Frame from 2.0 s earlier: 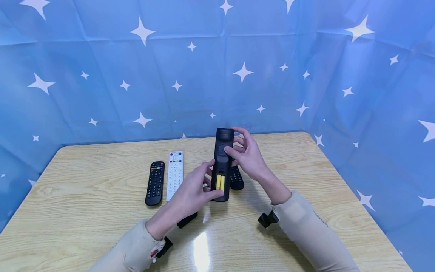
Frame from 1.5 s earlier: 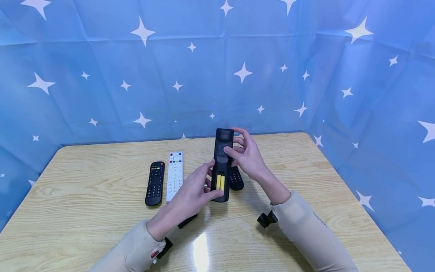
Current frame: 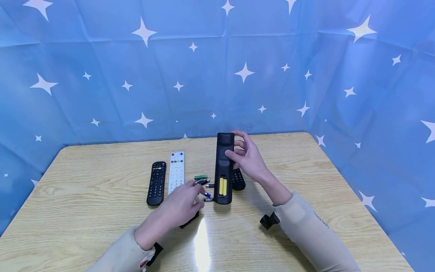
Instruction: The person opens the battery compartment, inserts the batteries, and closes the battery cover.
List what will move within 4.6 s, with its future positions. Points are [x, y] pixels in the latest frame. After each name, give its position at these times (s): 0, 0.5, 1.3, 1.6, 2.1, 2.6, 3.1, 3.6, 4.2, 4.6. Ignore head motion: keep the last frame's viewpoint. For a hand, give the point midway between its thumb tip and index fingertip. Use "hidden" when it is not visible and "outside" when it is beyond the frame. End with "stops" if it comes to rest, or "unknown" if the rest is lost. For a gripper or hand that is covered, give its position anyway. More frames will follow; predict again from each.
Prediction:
rectangular black battery cover: [190, 221] [195, 215] [195, 215] [194, 217] [195, 217] [201, 210] [209, 198] [217, 190] stops
left hand: [209, 199] [202, 212] [201, 214] [203, 214] [207, 212] [213, 205] [218, 191] [223, 184] stops

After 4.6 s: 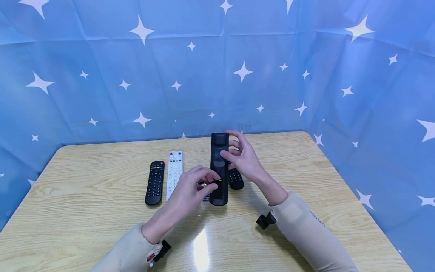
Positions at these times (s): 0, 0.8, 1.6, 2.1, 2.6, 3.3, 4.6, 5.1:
left hand: [223, 183] [223, 182] [221, 180] [218, 172] stops

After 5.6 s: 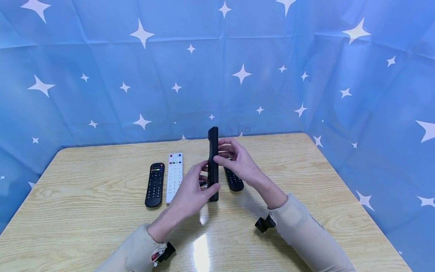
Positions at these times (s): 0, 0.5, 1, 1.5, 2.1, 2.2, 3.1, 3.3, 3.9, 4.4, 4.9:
long black remote control: [213, 164] [215, 165] [223, 165] [237, 167] [247, 168] [248, 169] [253, 171] stops
left hand: [220, 172] [221, 173] [220, 174] [216, 181] [216, 188] [217, 189] [218, 195] [218, 195] [220, 197] [222, 197] [223, 199]
right hand: [221, 150] [222, 151] [228, 151] [238, 154] [248, 156] [249, 156] [252, 159] [251, 160] [244, 158] [232, 160] [229, 160]

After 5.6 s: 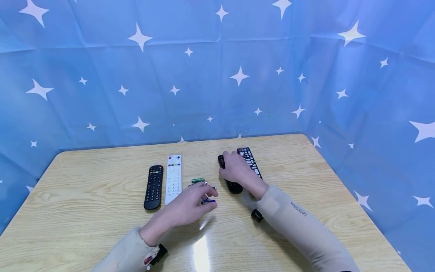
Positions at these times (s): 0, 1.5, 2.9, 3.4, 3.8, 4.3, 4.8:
short rounded black remote control: [230, 174] [215, 171] [209, 170] stops
left hand: [222, 200] [221, 182] [215, 179] [213, 181] [212, 181] [212, 179] [216, 182]
right hand: [228, 163] [215, 153] [214, 149] [213, 151] [214, 151] [219, 150] [219, 151]

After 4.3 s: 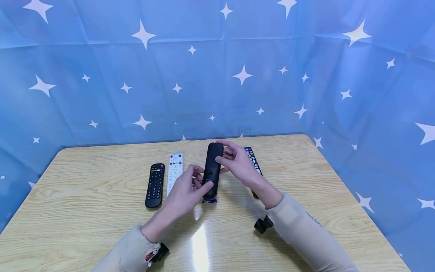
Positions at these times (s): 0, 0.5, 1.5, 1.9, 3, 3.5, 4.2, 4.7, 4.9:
short rounded black remote control: [213, 171] [212, 171] [211, 175] [210, 175] [213, 173] [218, 170] [221, 169] stops
rounded black battery cover: [210, 188] [210, 188] [210, 192] [209, 192] [209, 188] [203, 195] [196, 208] [194, 213] [193, 214]
left hand: [213, 178] [218, 181] [216, 184] [215, 185] [216, 183] [212, 190] [205, 202] [203, 206] [202, 206]
right hand: [221, 149] [221, 150] [217, 154] [217, 154] [221, 152] [226, 149] [229, 148] stops

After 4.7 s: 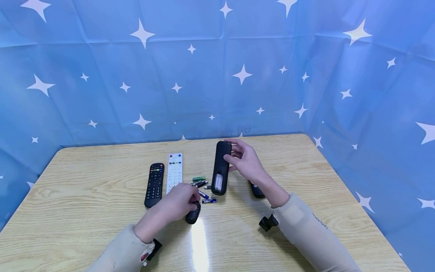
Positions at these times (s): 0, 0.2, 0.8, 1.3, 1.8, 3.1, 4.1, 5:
blue battery: [209, 201] [209, 201] [209, 201] [209, 201] [214, 201] [210, 192] [213, 184] [212, 186]
left hand: [202, 206] [202, 206] [206, 201] [218, 202] [218, 204] [219, 194] [222, 186] [220, 185]

